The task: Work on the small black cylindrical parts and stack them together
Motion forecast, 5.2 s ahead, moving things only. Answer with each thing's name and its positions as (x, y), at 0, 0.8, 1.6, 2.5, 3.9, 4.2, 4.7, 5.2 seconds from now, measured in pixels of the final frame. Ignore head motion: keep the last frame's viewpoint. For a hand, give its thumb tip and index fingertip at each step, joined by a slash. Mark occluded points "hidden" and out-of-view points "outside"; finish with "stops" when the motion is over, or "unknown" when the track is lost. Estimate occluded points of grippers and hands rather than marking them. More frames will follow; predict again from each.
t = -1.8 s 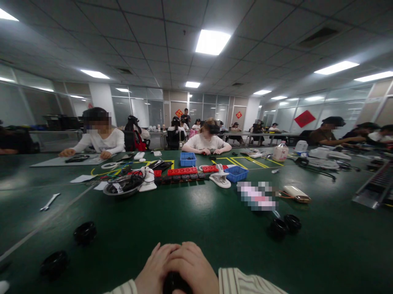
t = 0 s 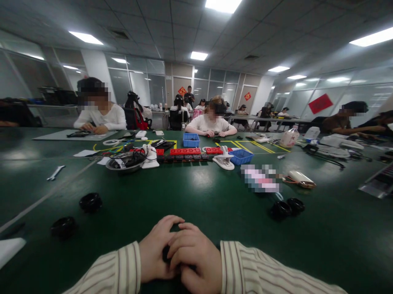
left hand: (173, 269)/(188, 239) (177, 267)/(183, 255) (179, 265)/(185, 244) (182, 269)/(181, 243) (178, 275)/(190, 242) (182, 282)/(188, 234) (175, 267)/(183, 248) (181, 283)/(186, 236)
right hand: (184, 271)/(174, 275) (185, 266)/(177, 264) (171, 260)/(175, 246) (166, 267)/(179, 242) (179, 281)/(172, 284) (173, 276)/(171, 247) (182, 270)/(173, 264) (167, 275)/(173, 242)

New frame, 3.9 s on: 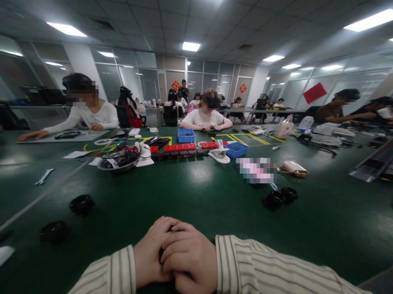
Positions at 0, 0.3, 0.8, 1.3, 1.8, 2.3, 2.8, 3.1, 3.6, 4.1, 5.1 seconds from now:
black cylindrical part assembly: (171, 255) (175, 251) (173, 252) (174, 250) (169, 254) (176, 246) (175, 259) (174, 260) (175, 258) stops
left hand: (174, 269)/(185, 237) (178, 276)/(183, 229) (171, 262)/(179, 243) (178, 276)/(181, 231) (174, 265)/(181, 245) (178, 277)/(180, 226) (174, 267)/(184, 247) (176, 275)/(185, 235) (175, 268)/(182, 250) (180, 287)/(187, 231) (183, 267)/(179, 239)
right hand: (173, 276)/(167, 280) (165, 273)/(164, 243) (176, 265)/(167, 260) (160, 272)/(166, 238) (174, 273)/(166, 271) (160, 265)/(171, 235) (171, 273)/(166, 262) (167, 279)/(164, 258) (169, 270)/(169, 254) (166, 271)/(169, 246) (156, 293)/(170, 247)

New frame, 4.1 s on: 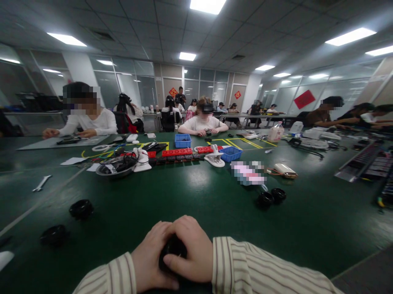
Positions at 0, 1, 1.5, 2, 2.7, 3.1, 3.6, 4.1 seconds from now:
black cylindrical part assembly: (174, 252) (173, 254) (171, 259) (173, 251) (171, 259) (173, 252) (170, 260) (173, 252)
left hand: (176, 283)/(183, 231) (179, 264)/(175, 239) (169, 266)/(179, 250) (179, 276)/(178, 237) (173, 277)/(183, 239) (175, 271)/(174, 244) (170, 268)/(181, 238) (173, 263)/(177, 245)
right hand: (163, 265)/(166, 243) (154, 284)/(167, 245) (170, 271)/(163, 267) (158, 271)/(169, 240) (167, 272)/(160, 258) (161, 267)/(168, 244) (170, 273)/(163, 269) (164, 265)/(169, 245)

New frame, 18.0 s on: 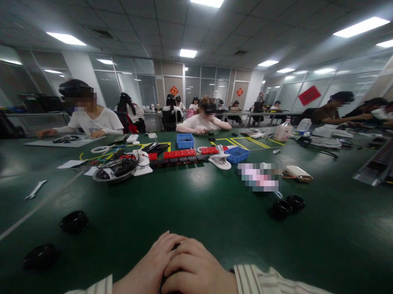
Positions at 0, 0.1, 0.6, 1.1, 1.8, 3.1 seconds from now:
black cylindrical part assembly: (171, 278) (179, 282) (180, 280) (181, 285) (171, 286) (181, 281)
left hand: outside/(193, 254) outside/(191, 247) outside/(189, 270) outside/(194, 254) outside/(197, 273) outside/(188, 264)
right hand: outside/(162, 292) outside/(167, 271) outside/(173, 274) outside/(167, 276) outside outside/(177, 269)

